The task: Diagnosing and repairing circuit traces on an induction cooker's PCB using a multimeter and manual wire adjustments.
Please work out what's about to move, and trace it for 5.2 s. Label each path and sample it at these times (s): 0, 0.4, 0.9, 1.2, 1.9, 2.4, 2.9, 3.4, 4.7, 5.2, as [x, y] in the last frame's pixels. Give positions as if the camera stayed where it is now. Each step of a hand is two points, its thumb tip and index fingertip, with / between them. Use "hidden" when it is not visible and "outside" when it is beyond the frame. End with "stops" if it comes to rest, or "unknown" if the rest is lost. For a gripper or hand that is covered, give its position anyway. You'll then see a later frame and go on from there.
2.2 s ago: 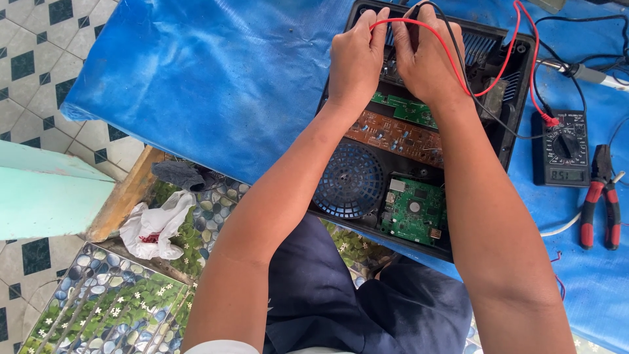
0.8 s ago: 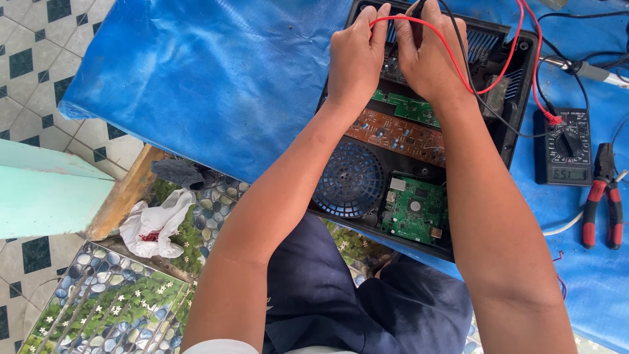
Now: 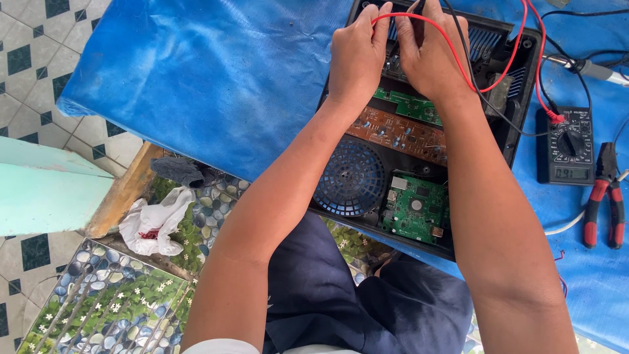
red multimeter probe with lead: [374, 24] [372, 23] [372, 23] [372, 22] [371, 24] [372, 23] [379, 32] [382, 35] [379, 29] [378, 25]
black multimeter probe with lead: [417, 15] [416, 15] [406, 17] [403, 17] [401, 18] [410, 19] [433, 23] [430, 24] hidden [433, 23]
left hand: [389, 14]/[382, 36] [387, 12]/[376, 40] [383, 15]/[376, 38] [384, 16]/[378, 38] [384, 15]/[376, 38] [385, 13]/[381, 32] [391, 14]/[400, 4] [397, 19]/[399, 26] [390, 13]/[391, 19] [391, 8]/[390, 30]
right hand: [399, 16]/[405, 14] [402, 12]/[407, 9] [394, 24]/[403, 29] [390, 25]/[400, 37] [387, 25]/[398, 34] [396, 17]/[402, 22] [420, 9]/[423, 5] [412, 10]/[413, 17] unknown

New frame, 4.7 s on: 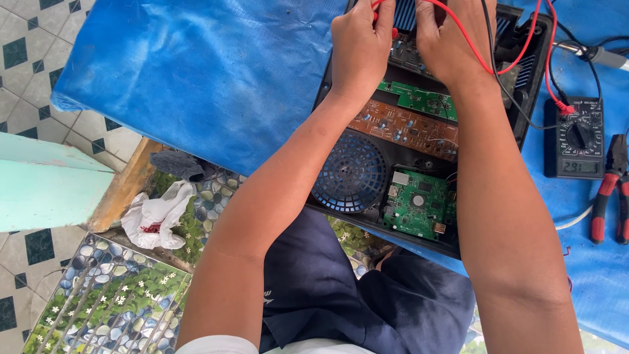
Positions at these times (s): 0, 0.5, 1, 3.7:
left hand: outside/[391, 6] outside/[390, 17] outside/[391, 16] outside/[388, 34]

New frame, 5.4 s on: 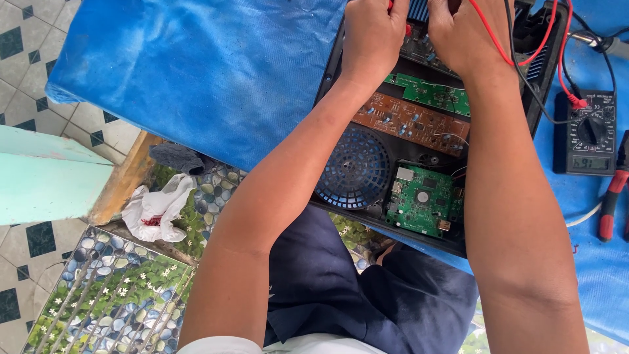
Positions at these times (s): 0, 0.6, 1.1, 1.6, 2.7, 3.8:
right hand: outside/[446, 4] outside/[456, 18] unknown

